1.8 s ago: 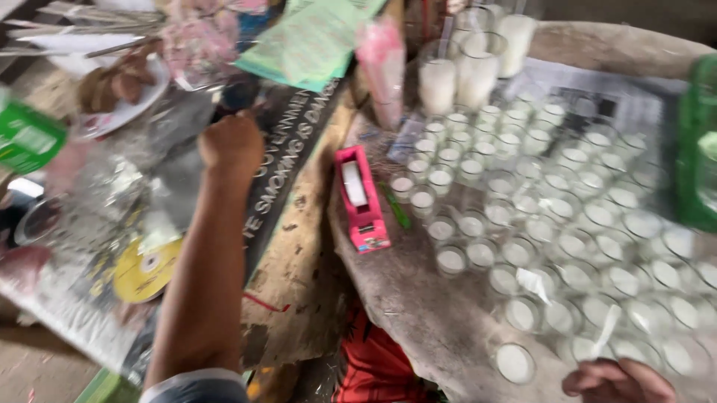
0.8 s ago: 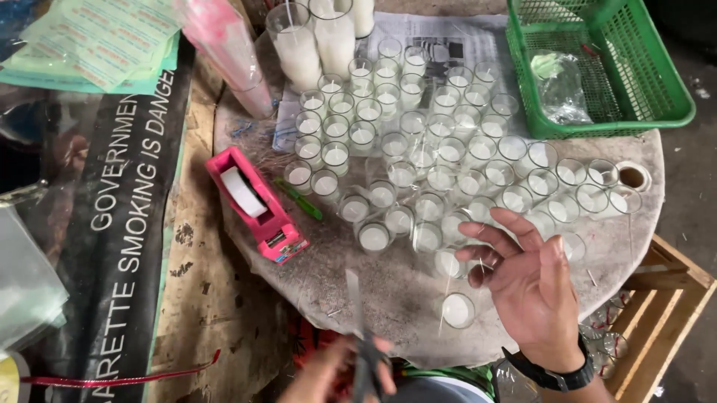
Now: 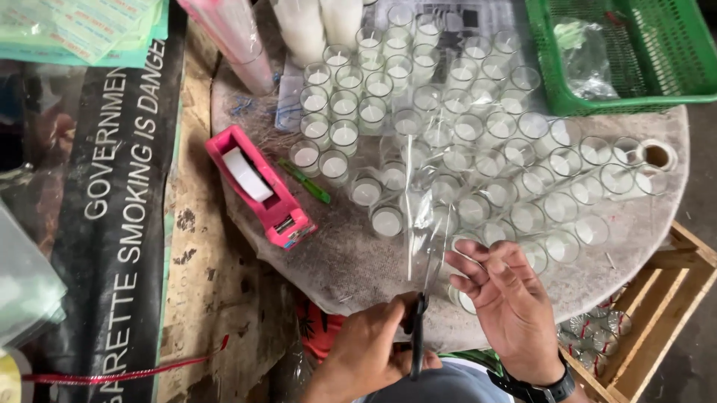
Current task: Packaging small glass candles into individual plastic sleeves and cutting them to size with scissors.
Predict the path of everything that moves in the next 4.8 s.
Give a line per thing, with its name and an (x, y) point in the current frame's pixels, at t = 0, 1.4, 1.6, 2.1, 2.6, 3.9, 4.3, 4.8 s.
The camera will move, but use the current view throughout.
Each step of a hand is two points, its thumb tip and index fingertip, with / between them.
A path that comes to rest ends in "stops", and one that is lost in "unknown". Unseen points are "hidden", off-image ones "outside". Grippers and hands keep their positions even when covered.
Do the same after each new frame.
black-handled scissors: (422, 302) (431, 297) (430, 297) (432, 300) (434, 298) (425, 298) (414, 308) (388, 330)
clear plastic wrapping sheet: (454, 229) (456, 226) (455, 227) (463, 230) (456, 239) (450, 244) (435, 247) (390, 263)
left hand: (439, 360)/(419, 299) (450, 353)/(417, 288) (446, 349)/(417, 289) (446, 353)/(423, 295) (451, 352)/(424, 295) (445, 349)/(416, 302) (433, 352)/(403, 307) (407, 365)/(391, 323)
right hand: (495, 265)/(492, 261) (493, 262)/(496, 258) (494, 261)/(494, 257) (511, 285)/(476, 233) (479, 274)/(466, 229) (463, 291)/(452, 247) (442, 305)/(430, 262) (397, 318)/(387, 279)

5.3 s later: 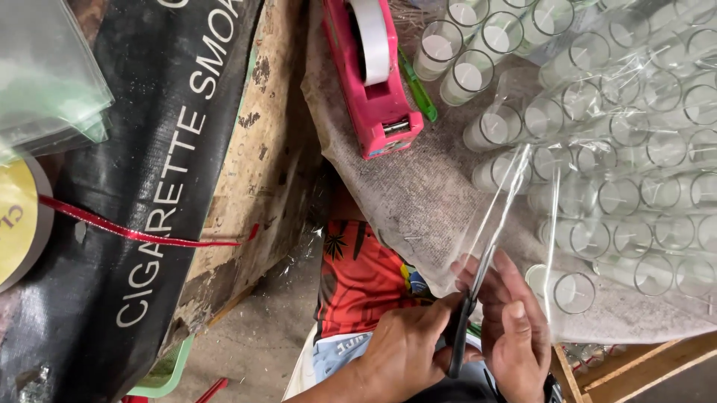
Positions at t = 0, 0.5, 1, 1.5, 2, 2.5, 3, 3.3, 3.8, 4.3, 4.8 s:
black-handled scissors: (469, 302) (466, 308) (470, 303) (468, 301) (468, 301) (466, 305) (433, 284) (423, 273) (419, 276) (439, 282) (459, 302)
clear plastic wrapping sheet: (521, 235) (521, 240) (526, 247) (524, 244) (524, 248) (535, 244) (484, 227) (460, 221) (446, 220) (486, 241) (527, 265)
left hand: (472, 352)/(461, 291) (466, 354)/(455, 306) (474, 352)/(449, 312) (462, 349)/(462, 293) (465, 348)/(458, 293) (466, 354)/(458, 299) (442, 330)/(433, 278) (433, 319)/(425, 278) (421, 320)/(410, 272) (421, 301)/(423, 273) (432, 305)/(451, 270)
right hand: (517, 311)/(500, 255) (520, 308)/(500, 263) (514, 317)/(517, 288) (497, 305)/(500, 295) (502, 300)/(503, 303) (516, 318)/(506, 250) (463, 276)/(455, 227) (449, 256)/(445, 207) (460, 263)/(451, 218) outside/(502, 342) (572, 237)/(610, 215)

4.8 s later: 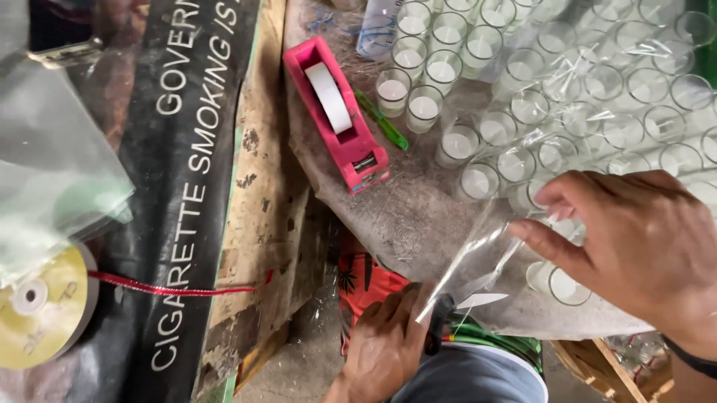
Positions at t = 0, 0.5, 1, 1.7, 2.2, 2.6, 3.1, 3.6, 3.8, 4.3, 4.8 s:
black-handled scissors: (445, 309) (493, 298) (507, 286) (506, 273) (509, 270) (519, 256) (529, 247) (530, 246) (536, 245) (535, 235) (538, 222)
clear plastic wrapping sheet: (499, 263) (590, 255) (615, 249) (593, 248) (593, 245) (595, 240) (595, 242) (605, 242) (605, 243) (597, 235) (610, 197)
left hand: (423, 316)/(431, 280) (520, 349)/(505, 272) (528, 341)/(521, 270) (521, 325)/(517, 256) (535, 313)/(521, 249) (539, 309)/(519, 249) (548, 302)/(541, 231) (539, 301)/(538, 231) (553, 298)/(548, 226) (548, 289)/(552, 220) (550, 280)/(554, 212)
right hand: (515, 230)/(550, 205) (624, 198)/(602, 193) (639, 183)/(638, 184) (611, 183)/(609, 185) (599, 179)/(600, 183) (601, 179)/(601, 176) (589, 196)/(577, 175) (583, 220)/(569, 179) (577, 225)/(564, 189) (572, 219)/(559, 156) (603, 182)/(589, 171)

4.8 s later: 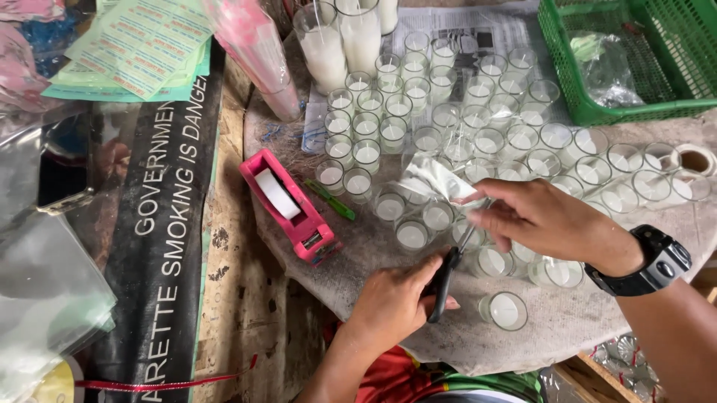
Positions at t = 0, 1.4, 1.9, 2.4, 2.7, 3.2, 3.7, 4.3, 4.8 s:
black-handled scissors: (451, 260) hidden (363, 270) stops
clear plastic wrapping sheet: (487, 229) hidden hidden hidden (536, 322) (512, 355) (463, 373) (424, 328) (422, 318)
small glass candle: (503, 310) (503, 310) (503, 310) (503, 310) (503, 310) (503, 310) (508, 325) (482, 336) (481, 332)
clear plastic offcut strip: (431, 181) (319, 379) outside hidden hidden hidden hidden hidden hidden
left hand: (461, 307)/(450, 250) (310, 341)/(323, 306) outside (28, 225)/outside (531, 395)/(501, 276) (470, 375)/(458, 372) outside (397, 303)/(391, 307) (383, 298)/(380, 301)

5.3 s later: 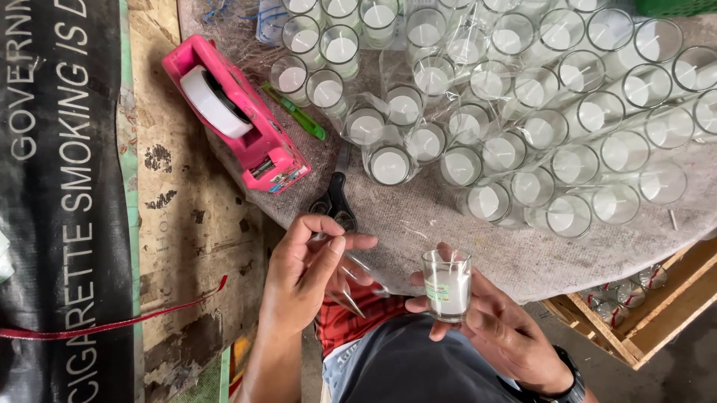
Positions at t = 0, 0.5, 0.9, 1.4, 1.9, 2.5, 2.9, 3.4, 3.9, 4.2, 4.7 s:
clear plastic wrapping sheet: (387, 269) (380, 272) (438, 279) (447, 268) (426, 281) (414, 306) (416, 312) (408, 321) (405, 292) (442, 321) (385, 260)
small glass candle: (447, 287) (443, 298) (446, 308) (455, 295) (429, 306) (416, 321) (418, 332) (406, 337) (421, 316) (468, 356) (447, 321)
left hand: (340, 240)/(337, 241) (281, 234)/(280, 227) (211, 190)/(210, 183) (243, 178)/(248, 178) (252, 212)/(254, 211) (431, 347)/(417, 345) (427, 329)/(425, 308) outside/(421, 295) (367, 369)/(336, 238) (363, 305)/(410, 273) (314, 246)/(317, 250)
right hand: (468, 313)/(441, 248) (468, 327)/(443, 255) (470, 330)/(445, 261) (484, 312)/(451, 251) (459, 326)/(432, 259) (435, 347)/(415, 265) (437, 350)/(405, 282) (420, 352)/(419, 246) (449, 348)/(425, 259) (513, 382)/(429, 287) (493, 352)/(440, 263)

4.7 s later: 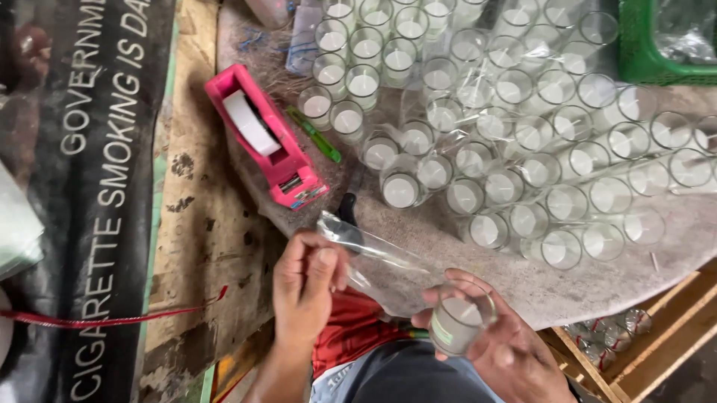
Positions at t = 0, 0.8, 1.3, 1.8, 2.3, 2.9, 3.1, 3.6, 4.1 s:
clear plastic wrapping sheet: (398, 269) (458, 283) (464, 284) (446, 296) (452, 298) (461, 288) (458, 285) (445, 288) (456, 285)
small glass candle: (459, 319) (474, 315) (470, 311) (471, 304) (477, 303) (469, 310) (467, 311) stops
left hand: (331, 252)/(332, 257) (395, 242)/(388, 237) (388, 251)/(412, 243) (339, 311)/(418, 277) (426, 338)/(429, 276) (424, 307)/(416, 305) (424, 307)/(409, 306) (404, 275)/(403, 283) (429, 312)/(416, 314)
right hand: (499, 352)/(448, 275) (509, 312)/(451, 286) (484, 320)/(450, 282) (450, 322)/(457, 278) (455, 318)/(464, 277) (480, 320)/(451, 281) (483, 321)/(454, 282) (468, 328)/(455, 287) (485, 317)/(452, 283)

